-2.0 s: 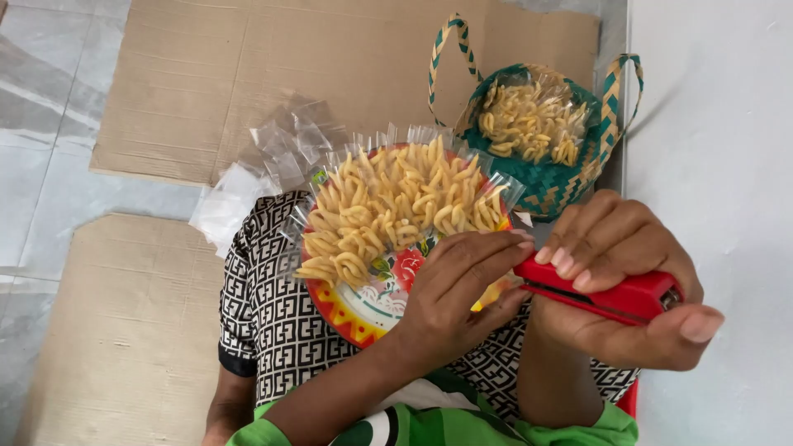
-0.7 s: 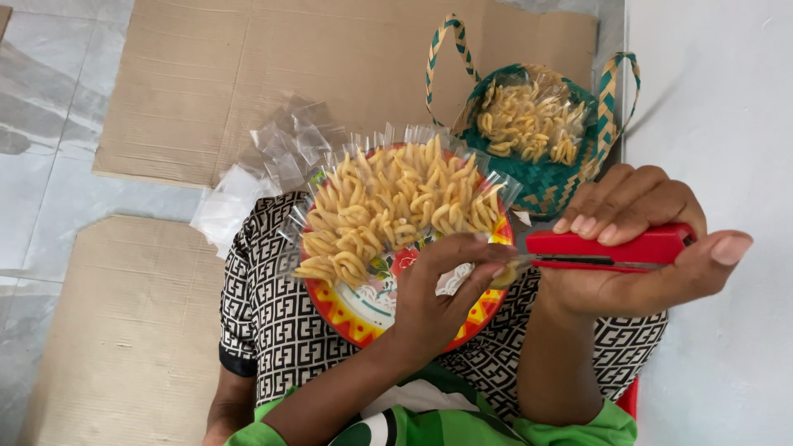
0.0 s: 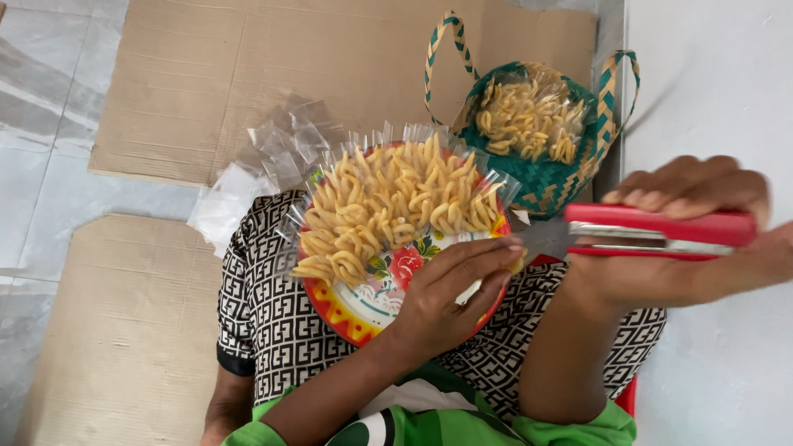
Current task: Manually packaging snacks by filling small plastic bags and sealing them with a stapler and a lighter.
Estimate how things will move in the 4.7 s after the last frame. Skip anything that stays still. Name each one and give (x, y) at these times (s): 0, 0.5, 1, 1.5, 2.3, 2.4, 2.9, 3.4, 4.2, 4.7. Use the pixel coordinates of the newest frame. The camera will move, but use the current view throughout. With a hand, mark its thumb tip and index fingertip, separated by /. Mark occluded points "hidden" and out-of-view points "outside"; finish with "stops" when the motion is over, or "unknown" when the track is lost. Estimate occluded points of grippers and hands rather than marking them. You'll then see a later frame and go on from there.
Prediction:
red stapler: (659, 232) (639, 258) (606, 271) (603, 266) (579, 278) (575, 280) (582, 281) (636, 250) (645, 197) (636, 156)
small clear bag of yellow snacks: (513, 261) hidden hidden hidden (494, 277) (494, 277) (496, 278) (501, 259) (535, 189) (575, 155)
left hand: (507, 277)/(516, 253) (511, 283)/(527, 256) (509, 294)/(522, 265) (509, 293)/(524, 270) (516, 288)/(513, 247) (512, 287)/(510, 248) (514, 285)/(516, 247) (500, 279)/(511, 244) (380, 230)/(380, 179) (211, 273)/(208, 260)
right hand: (791, 270)/(682, 206) (784, 304)/(656, 230) (732, 307)/(618, 249) (730, 306)/(601, 254) (687, 307)/(571, 273) (675, 302)/(563, 276) (693, 310)/(578, 275) (764, 298)/(652, 218) (589, 178)/(598, 171) (606, 149)/(607, 141)

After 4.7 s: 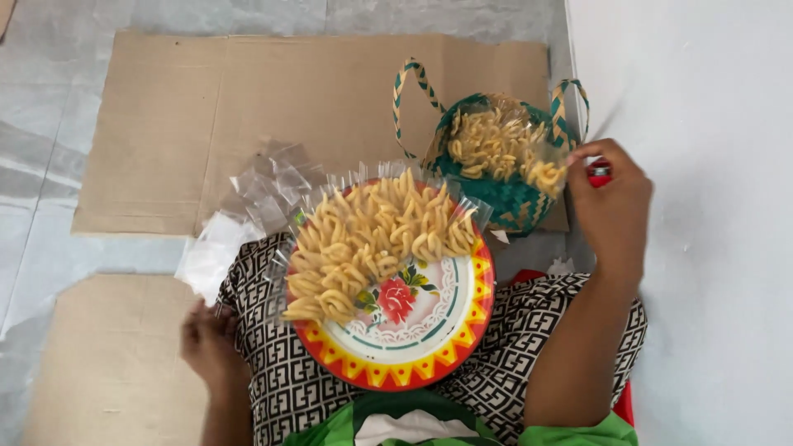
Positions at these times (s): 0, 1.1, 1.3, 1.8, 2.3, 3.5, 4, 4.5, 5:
red stapler: (598, 172) (541, 171) (548, 170) (548, 168) (538, 175) (467, 231) (469, 284) (501, 242) (510, 240)
small clear bag of yellow snacks: (545, 175) (518, 175) hidden hidden hidden (530, 171) stops
small clear bag of yellow snacks: (429, 243) (429, 243) (429, 243) (429, 243) (429, 243) (440, 240) (420, 273) (422, 261) (450, 255)
left hand: (208, 313)/(204, 300) (227, 288)/(231, 278) (227, 288)/(233, 277) (230, 288)/(235, 277) (230, 288)/(235, 277) (232, 289)/(241, 281) (258, 258)/(261, 248) (428, 278)/(434, 236) (426, 245)/(437, 239)
right hand: (572, 167)/(571, 160) (532, 173)/(535, 175) (541, 170)/(548, 174) (542, 167)/(549, 164) (531, 170)/(557, 155) (452, 235)/(442, 220) (445, 279)/(438, 275) (449, 257)/(448, 217) (465, 249)/(475, 241)

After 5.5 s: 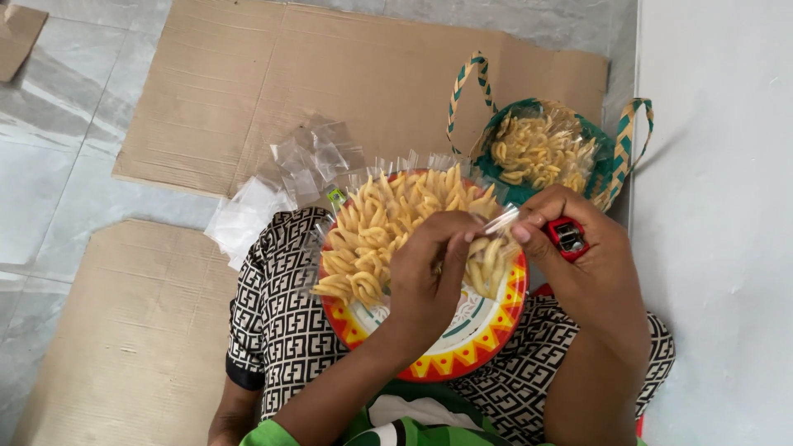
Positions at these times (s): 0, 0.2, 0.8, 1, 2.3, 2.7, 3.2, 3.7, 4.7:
red stapler: (567, 238) (576, 237) (608, 244) (659, 266) (674, 328) (671, 327) (655, 321) (607, 311) (626, 296)
small clear bag of yellow snacks: (491, 259) (499, 258) (508, 266) (500, 271) (518, 297) (519, 297) (521, 309) (507, 304) (515, 285)
left hand: (471, 236)/(476, 230) (484, 261)/(512, 254) (500, 279)/(528, 255) (499, 284)/(531, 264) (534, 320)/(547, 294) (535, 320)/(546, 299) (531, 326)/(523, 327) (533, 306)/(541, 265) (531, 307)/(525, 255)
right hand: (515, 232)/(530, 233) (523, 233)/(536, 234) (582, 215)/(577, 210) (749, 220)/(689, 241) outside/(697, 338) outside/(692, 335) outside/(661, 328) (717, 372)/(593, 314) (753, 352)/(629, 300)

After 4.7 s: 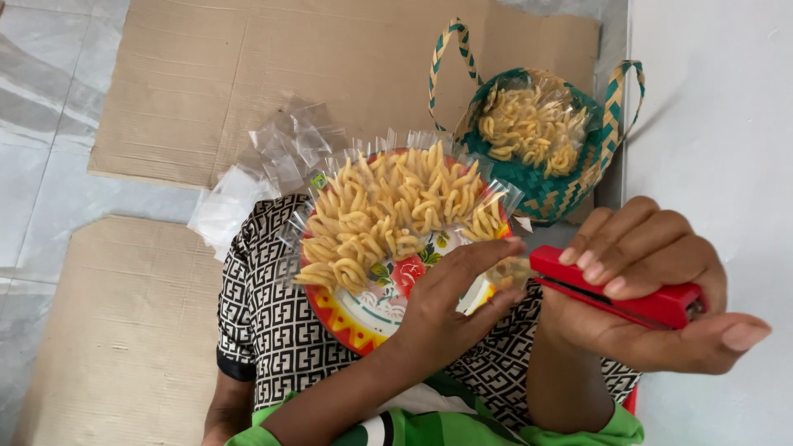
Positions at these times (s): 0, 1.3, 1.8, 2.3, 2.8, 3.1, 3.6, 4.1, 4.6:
red stapler: (615, 290) (613, 282) (603, 325) (605, 328) (598, 322) (597, 321) (593, 320) (583, 304) (647, 270)
small clear bag of yellow snacks: (508, 273) (495, 236) (492, 223) (495, 226) (491, 228) (491, 233) (494, 247) (496, 259) (499, 270)
left hand: (520, 298)/(511, 245) (494, 269)/(502, 248) (505, 284)/(508, 261) (513, 292)/(511, 269) (512, 293)/(512, 270) (509, 290)/(510, 273) (517, 297)/(523, 264) (514, 294)/(521, 258) (499, 291)/(512, 258)
right hand: (752, 353)/(619, 293) (742, 353)/(624, 279) (745, 443)/(618, 338) outside/(619, 339) (736, 438)/(610, 327) (733, 433)/(604, 329) (718, 402)/(582, 330) (698, 350)/(576, 309) (784, 350)/(680, 256)

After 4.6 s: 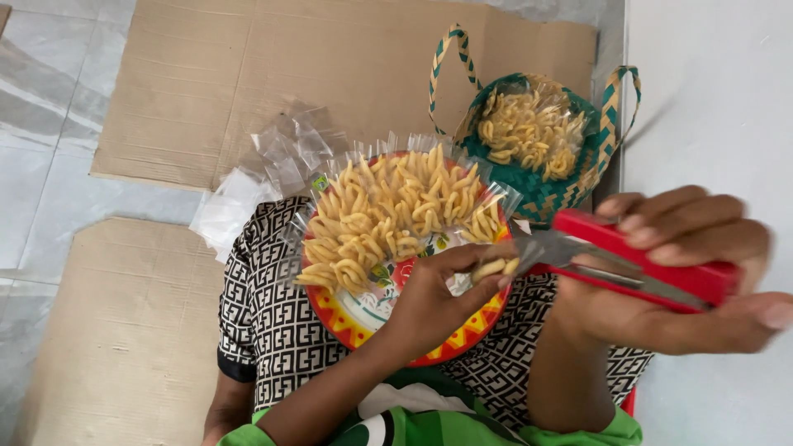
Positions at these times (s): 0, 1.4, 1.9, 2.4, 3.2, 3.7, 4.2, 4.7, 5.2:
red stapler: (642, 263) (697, 172) (610, 145) (546, 157) (541, 158) (542, 157) (559, 169) (560, 197) (604, 218)
small clear bag of yellow snacks: (498, 266) (607, 155) (558, 143) (515, 157) (512, 157) stops
small clear bag of yellow snacks: (486, 219) (486, 219) (486, 219) (486, 219) (486, 219) (486, 219) (486, 219) (493, 221) (509, 219)
left hand: (498, 287)/(512, 255) (172, 194)/(157, 174) (230, 221)/(229, 208) (242, 215)/(246, 203) (247, 211)/(251, 201) (246, 211)/(252, 201) (245, 211)/(251, 201) (247, 217)/(250, 204) (290, 202)/(280, 185)
right hand: (773, 338)/(674, 249) (656, 155)/(662, 144) (587, 139)/(586, 132) (532, 159)/(531, 158) (531, 159)/(533, 160) (532, 161)/(535, 159) (536, 169)/(530, 168) (530, 211)/(527, 210) (564, 230)/(555, 214)

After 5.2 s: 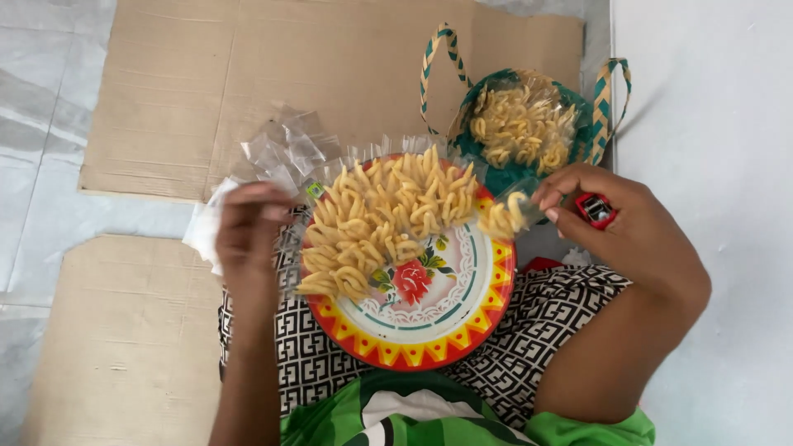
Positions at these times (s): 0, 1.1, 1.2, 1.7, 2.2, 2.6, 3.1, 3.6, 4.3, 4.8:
red stapler: (596, 211) (577, 244) (575, 247) (556, 256) (562, 263) (568, 255) (569, 227) (573, 218) (566, 214) (602, 222)
small clear bag of yellow snacks: (503, 217) (488, 251) (487, 251) (486, 246) (482, 248) (480, 246) (484, 245) (486, 238) (478, 248) (491, 252)
left hand: (280, 211)/(270, 194) (487, 273)/(488, 249) (486, 274)/(491, 251) (486, 268)/(489, 233) (483, 268)/(492, 231) (484, 259)/(490, 231) (498, 270)/(494, 218) (485, 229)/(484, 220) (461, 239)/(489, 235) (483, 255)/(495, 232)
right hand: (557, 224)/(548, 208) (551, 251)/(513, 220) (551, 260)/(510, 228) (533, 265)/(490, 242) (546, 274)/(486, 236) (531, 261)/(493, 220) (520, 234)/(520, 223) (519, 217)/(525, 209) (516, 215)/(521, 209) (569, 183)/(566, 196)

